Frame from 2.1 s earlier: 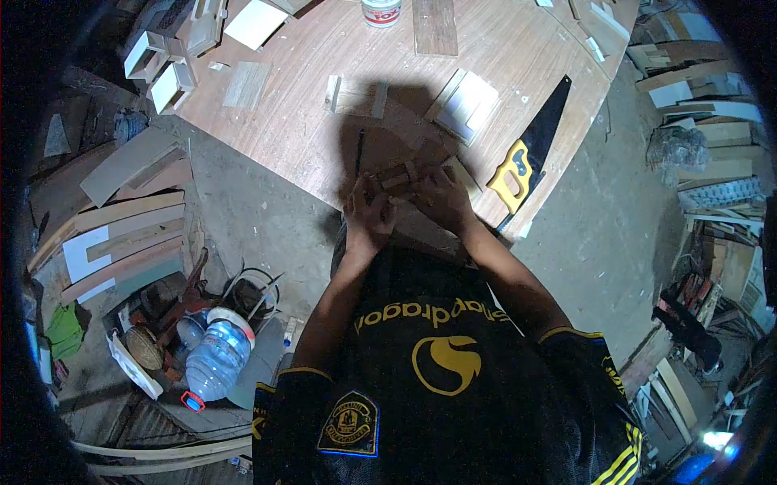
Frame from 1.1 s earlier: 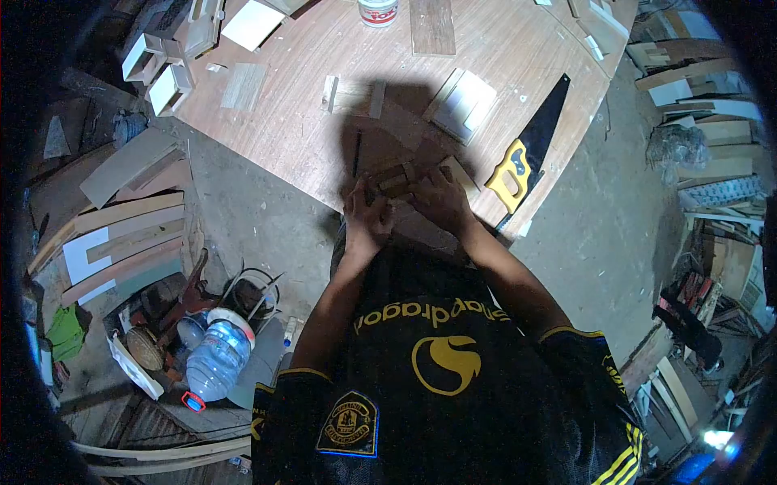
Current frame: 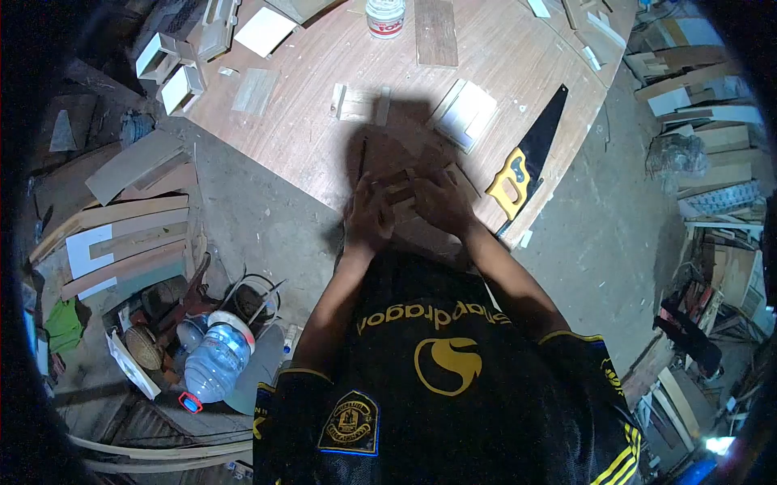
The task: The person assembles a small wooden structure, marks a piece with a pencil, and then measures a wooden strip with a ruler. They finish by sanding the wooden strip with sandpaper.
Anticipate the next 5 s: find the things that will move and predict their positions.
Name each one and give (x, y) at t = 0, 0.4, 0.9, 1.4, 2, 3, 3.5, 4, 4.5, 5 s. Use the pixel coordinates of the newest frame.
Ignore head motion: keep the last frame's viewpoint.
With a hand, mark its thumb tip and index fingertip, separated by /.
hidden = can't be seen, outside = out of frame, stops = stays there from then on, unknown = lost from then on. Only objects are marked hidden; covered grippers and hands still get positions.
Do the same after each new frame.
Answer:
small slatted wooden assembly: (397, 190) (399, 195) (399, 195) (398, 190) (395, 174) (309, 195) (246, 106) (258, 79) (294, 48) (296, 49)
left hand: (390, 206)/(386, 193) (346, 203)/(344, 198) (365, 205)/(366, 201) (369, 199)/(369, 196) (353, 188)/(353, 170) (265, 208)/(268, 191) (209, 120)/(213, 107) (236, 86)/(235, 78) (270, 50)/(272, 44) (271, 50)/(271, 45)
right hand: (416, 199)/(413, 184) (456, 180)/(451, 173) (444, 200)/(435, 192) (438, 199)/(428, 188) (442, 186)/(439, 177) (381, 190)/(360, 188) (290, 107)/(292, 97) (288, 82)/(292, 74) (320, 51)/(324, 47) (320, 55)/(325, 44)

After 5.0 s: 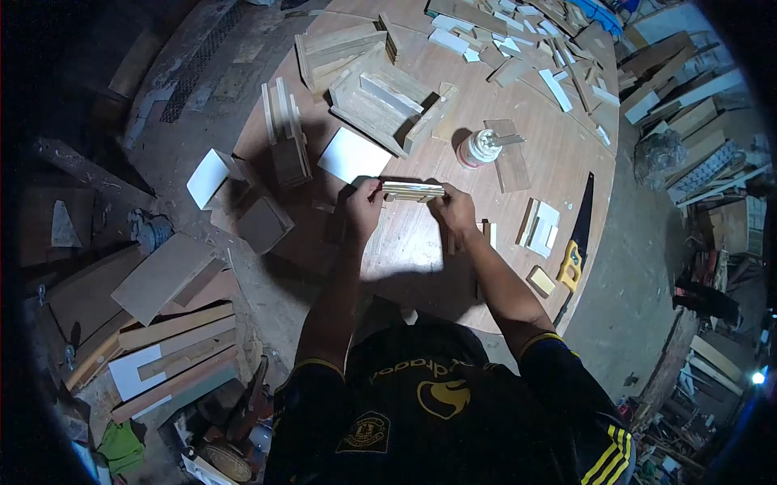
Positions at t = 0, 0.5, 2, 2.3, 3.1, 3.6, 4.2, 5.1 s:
small slatted wooden assembly: (412, 192) (411, 190) (398, 229) (396, 236) (399, 252) (412, 267) (404, 266) (400, 259)
left hand: (381, 190)/(378, 183) (381, 192)/(381, 182) (365, 240)/(364, 225) (370, 248)/(364, 236) (367, 258)/(369, 248) (379, 293)/(378, 265) (368, 285)/(356, 264) (368, 285)/(353, 255)
right hand: (436, 198)/(435, 185) (436, 197)/(435, 186) (440, 235)/(431, 222) (439, 244)/(430, 230) (446, 262)/(436, 244) (461, 276)/(451, 256) (458, 271)/(447, 251) (449, 265)/(442, 245)

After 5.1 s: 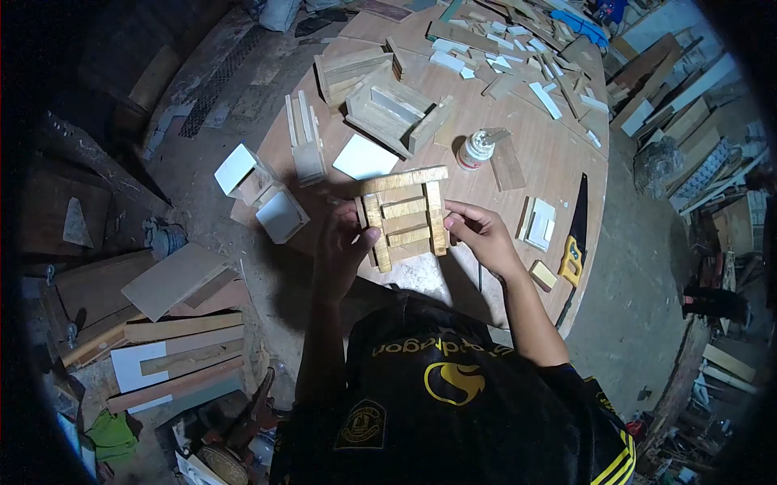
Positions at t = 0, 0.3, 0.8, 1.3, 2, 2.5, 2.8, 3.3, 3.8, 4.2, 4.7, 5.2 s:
small slatted wooden assembly: (404, 217) (394, 220) (367, 244) (345, 183) (364, 164) stops
left hand: (376, 230)/(365, 206) (364, 231)/(361, 212) (335, 249)/(342, 241) (330, 201)/(325, 193) (342, 182)/(343, 179) (390, 248)/(392, 248) (402, 244)/(401, 247) (476, 288)/(472, 292) (481, 334)/(477, 336) (479, 343)/(478, 341) (506, 329)/(504, 334) (511, 320)/(506, 336)
right hand: (447, 223)/(440, 209) (434, 224)/(430, 209) (400, 239)/(393, 235) (421, 236)/(413, 228) (442, 242)/(434, 238) (435, 254)/(430, 249) (445, 263)/(438, 257) (505, 298)/(496, 289) (514, 317)/(504, 310) (498, 329)/(488, 323) (518, 322)/(509, 316) (521, 311)/(513, 307)

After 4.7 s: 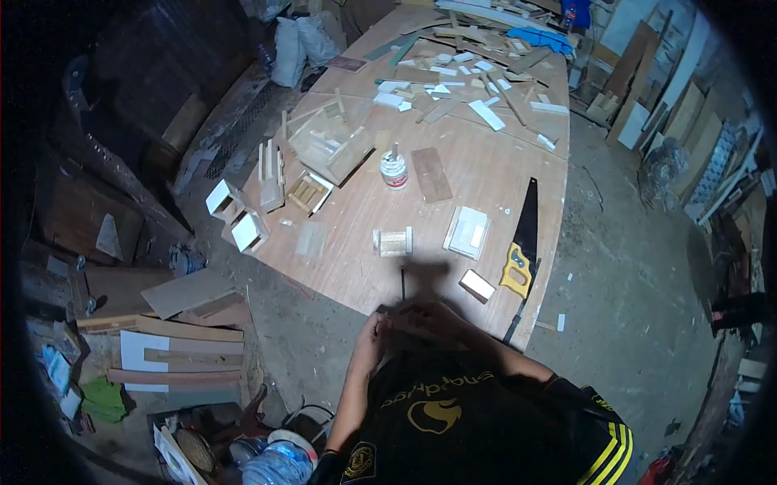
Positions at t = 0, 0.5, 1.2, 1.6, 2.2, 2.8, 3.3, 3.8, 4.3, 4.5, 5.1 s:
left hand: (388, 322)/(389, 328) (383, 309)/(385, 328) (394, 311)/(396, 323) (397, 309)/(402, 321) (381, 305)/(383, 319) (380, 318)/(373, 306) (378, 321)/(378, 314) (378, 328)/(380, 329) (371, 323)/(371, 331) (362, 321)/(365, 333) (319, 303)/(323, 314)
right hand: (410, 319)/(402, 314) (417, 310)/(407, 304) (425, 314)/(414, 308) (425, 313)/(417, 307) (417, 306)/(405, 303) (402, 312)/(392, 309) (404, 319)/(393, 315) (400, 327)/(391, 322) (398, 330)/(390, 324) (395, 331)/(389, 325) (372, 315)/(366, 310)

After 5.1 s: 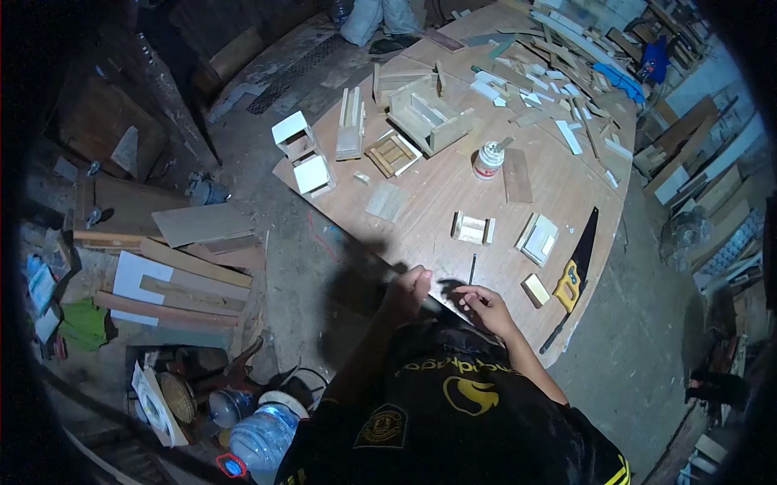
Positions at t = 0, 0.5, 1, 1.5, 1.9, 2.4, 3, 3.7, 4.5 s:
left hand: (425, 273)/(422, 285) (362, 253)/(363, 262) (361, 223)/(360, 227) (361, 221)/(357, 227) (350, 223)/(352, 230) (351, 229)/(349, 234) (348, 228)/(345, 233) (464, 258)/(481, 226) (554, 286)/(546, 259)
right hand: (466, 296)/(457, 291) (387, 261)/(381, 253) (387, 257)/(383, 251) (387, 248)/(382, 244) (379, 246)/(375, 242) (378, 246)/(374, 242) (372, 242)/(368, 235) (499, 234)/(498, 210) (585, 228)/(574, 203)

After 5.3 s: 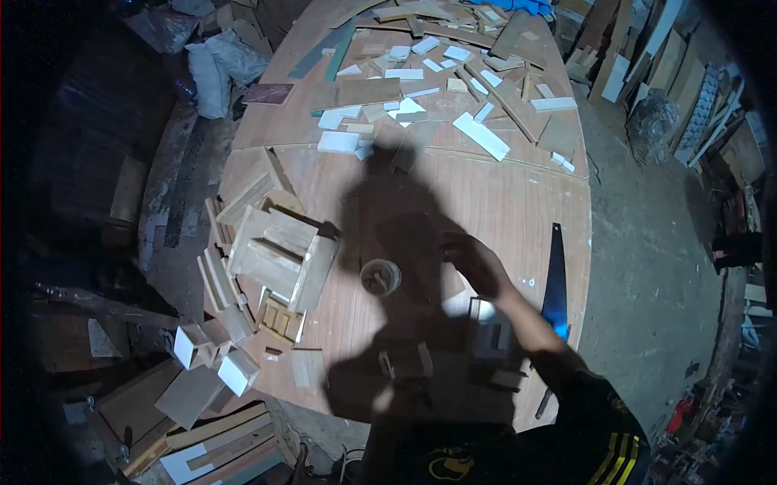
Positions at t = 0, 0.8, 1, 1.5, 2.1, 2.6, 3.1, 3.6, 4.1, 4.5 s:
short flat pale wood strip: hidden (430, 113) (445, 132) (445, 182) stops
short thin brown wood strip: hidden hidden hidden hidden (407, 127) (442, 115) (429, 126) (434, 136) stops
long wooden stick: (501, 104) (501, 104) (501, 104) (501, 104) (501, 104) (501, 104) (501, 104) (501, 104) (501, 105) (491, 78)
left hand: (413, 388)/(421, 381) (358, 348)/(367, 348) unknown
right hand: (454, 257)/(448, 230) (441, 122)/(439, 118) (449, 122)/(437, 127) (460, 187)/(454, 173) (410, 149)/(399, 139) (454, 123)/(456, 121) (441, 140)/(440, 127) (472, 106)/(478, 94) (488, 98)/(491, 99) (487, 98)/(491, 90)

